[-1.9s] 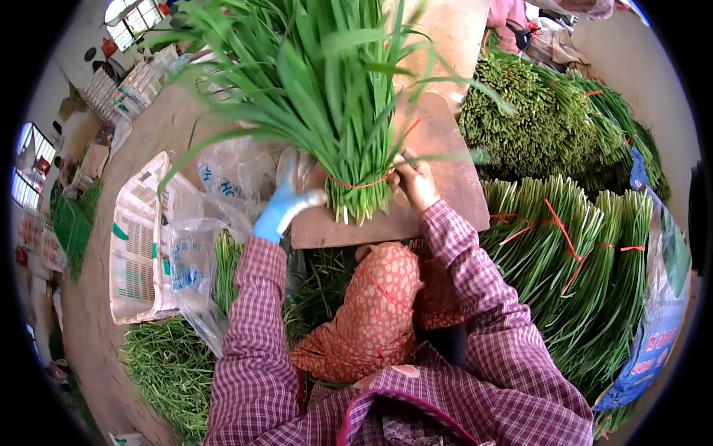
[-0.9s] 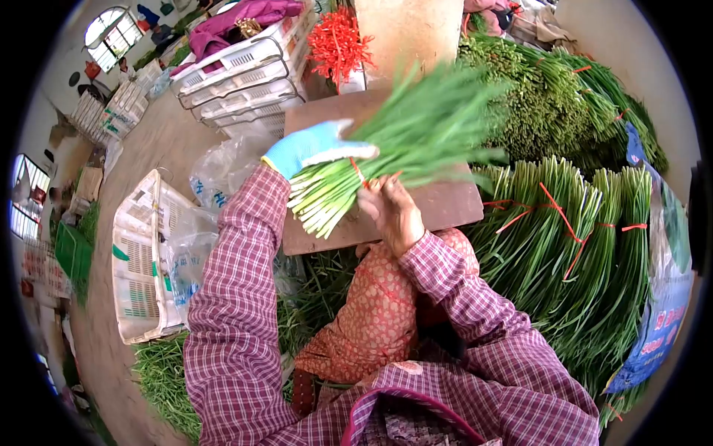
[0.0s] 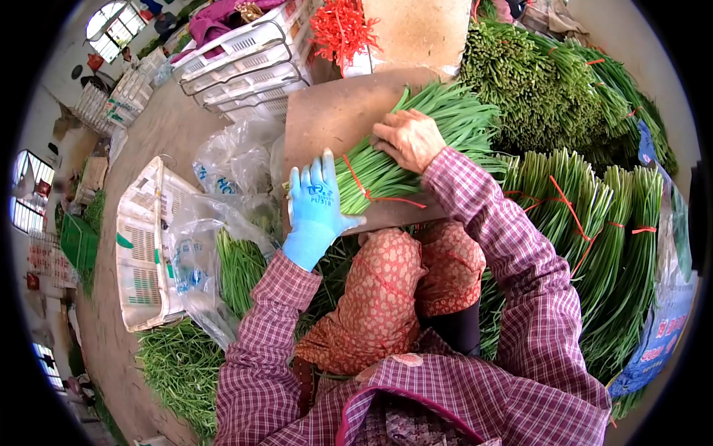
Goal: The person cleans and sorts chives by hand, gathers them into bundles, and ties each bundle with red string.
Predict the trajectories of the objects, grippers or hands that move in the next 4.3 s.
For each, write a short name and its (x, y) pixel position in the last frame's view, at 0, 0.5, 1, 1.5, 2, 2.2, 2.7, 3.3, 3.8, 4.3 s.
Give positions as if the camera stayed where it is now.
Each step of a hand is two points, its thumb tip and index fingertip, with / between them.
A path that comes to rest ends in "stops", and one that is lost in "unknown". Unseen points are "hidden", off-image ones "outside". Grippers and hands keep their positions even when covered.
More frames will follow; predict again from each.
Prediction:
chive bundle tied with red string: (401, 151) (393, 150) (406, 147) (422, 132) (400, 162) (391, 167) (380, 164) (373, 166) (378, 164) (378, 162)
small wooden-handled knife: hidden hidden hidden (335, 111) (350, 123) (361, 128) stops
left hand: (358, 220)/(325, 151) (354, 211)/(333, 157) (364, 220)/(341, 155) (347, 191)/(332, 133) (371, 200)/(344, 155) (372, 202)/(345, 151) (262, 200)/(258, 197) (302, 173)/(289, 177) (320, 176)/(295, 162) (297, 189)/(274, 166)
right hand: (378, 146)/(381, 137) (384, 118)/(383, 108) (372, 191)/(372, 183) (337, 101)/(337, 105) (354, 115)/(345, 117) (359, 110)/(348, 114) stops

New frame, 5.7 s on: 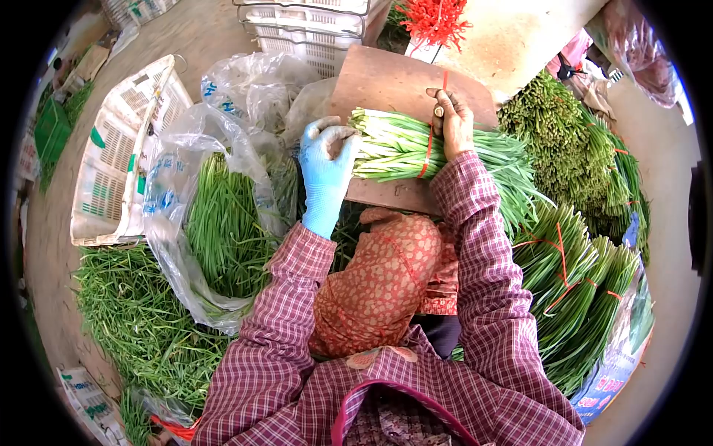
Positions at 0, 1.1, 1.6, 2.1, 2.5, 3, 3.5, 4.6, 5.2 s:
chive bundle tied with red string: (443, 152) (443, 154) (441, 154) (440, 155) (441, 153) (445, 158) (452, 156) (470, 162) (479, 171)
small wooden-handled knife: (439, 110) (438, 111) (438, 112) (437, 111) (438, 112) (436, 113) (440, 117) (457, 118) hidden
left hand: (354, 137)/(350, 133) (372, 150)/(368, 149) (277, 137)/(286, 134) (117, 294)/(125, 278) (367, 187)/(369, 160) (376, 185)/(377, 159) (389, 192)/(388, 144) (418, 177)/(415, 130) (419, 173)/(426, 124)
right hand: (440, 91)/(428, 91) (441, 92)/(427, 93) (440, 93)/(428, 92) (438, 92)/(426, 92) (440, 94)/(427, 92) (440, 93)/(427, 93) (444, 98)/(430, 97) (454, 98)/(437, 96) (426, 212)/(418, 205)

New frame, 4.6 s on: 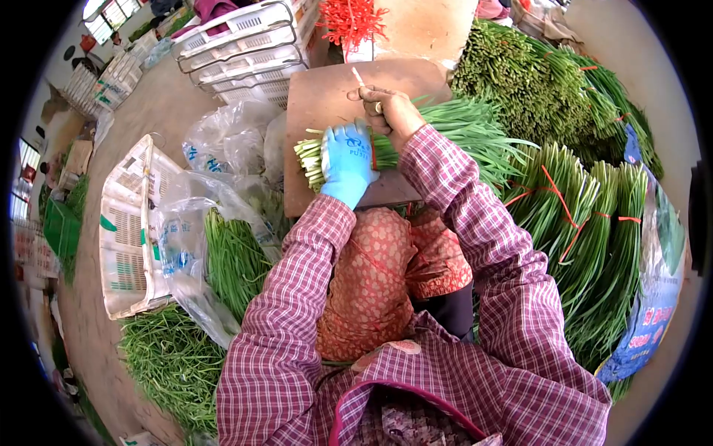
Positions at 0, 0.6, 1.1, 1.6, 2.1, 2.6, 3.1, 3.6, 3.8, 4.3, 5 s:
chive bundle tied with red string: (412, 140) (426, 146) (332, 112) (216, 179) (227, 202) (219, 226) (226, 233) stops
small wooden-handled knife: (377, 107) hidden hidden hidden hidden hidden hidden (237, 214) (244, 213) (240, 238) (236, 272)
left hand: (375, 172)/(355, 132) (375, 168)/(364, 122) (315, 182)/(318, 177) (230, 249)/(230, 229) (222, 279)/(214, 250) (235, 289)/(227, 259) (226, 282)/(224, 263) (232, 283)/(231, 265) (235, 283)/(233, 263) (227, 279)/(232, 260) (222, 280)/(229, 259)
right hand: (366, 90)/(351, 96) (376, 204)/(368, 199) (358, 164)/(351, 141) (219, 221)/(253, 163) (348, 40)/(362, 36) (223, 258)/(214, 251) (245, 242)/(235, 235) (233, 224)/(237, 211) (226, 225)/(237, 203) (228, 234)/(233, 222) (230, 252)/(235, 247)

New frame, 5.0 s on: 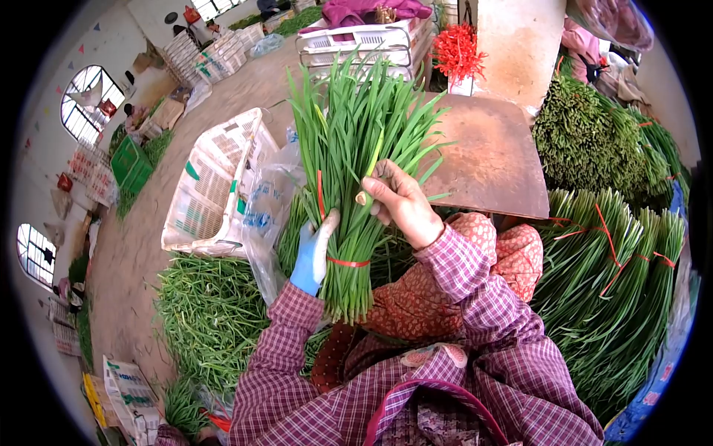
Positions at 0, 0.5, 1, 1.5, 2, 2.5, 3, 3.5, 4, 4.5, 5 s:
chive bundle tied with red string: (349, 178) (348, 180) (358, 176) (363, 180) (363, 180) (361, 183) (350, 170) (343, 168) (322, 184) (316, 183) (312, 183)
small wooden-handled knife: (363, 198) hidden hidden hidden hidden (383, 110) hidden hidden hidden hidden hidden
yellowed chive leaf: (375, 154) (392, 257) hidden hidden hidden hidden hidden hidden hidden hidden hidden
left hand: (334, 214)/(339, 207) (333, 212)/(337, 204) (343, 211)/(347, 204) (350, 214)/(352, 214) (347, 211)/(349, 206) (342, 213)/(342, 205) (324, 191)/(328, 184) (306, 221)/(322, 183) (321, 221)/(346, 201) (323, 223)/(339, 203) (315, 227)/(335, 210)
right hand: (367, 179)/(369, 180) (382, 190)/(370, 196) (351, 175)/(360, 167) (357, 177)/(370, 166) (359, 174)/(369, 170) (393, 105)/(386, 111) (367, 228)/(401, 181) (357, 214)/(389, 162) (360, 212)/(374, 181) (353, 226)/(356, 214) (383, 226)/(383, 222)

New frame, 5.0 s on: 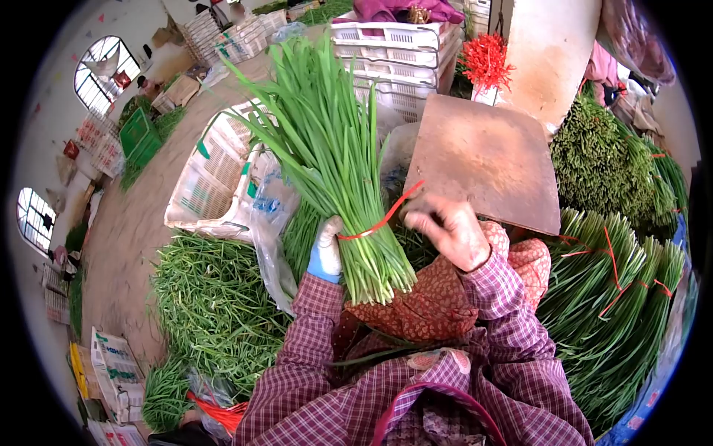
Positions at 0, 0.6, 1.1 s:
chive bundle tied with red string: (336, 173) (384, 151) (412, 204)
left hand: (337, 218)/(356, 203) (394, 195)/(385, 170) (336, 130)/(329, 117)
right hand: (410, 224)/(410, 220) (399, 236)/(418, 174) (435, 232)/(409, 231)

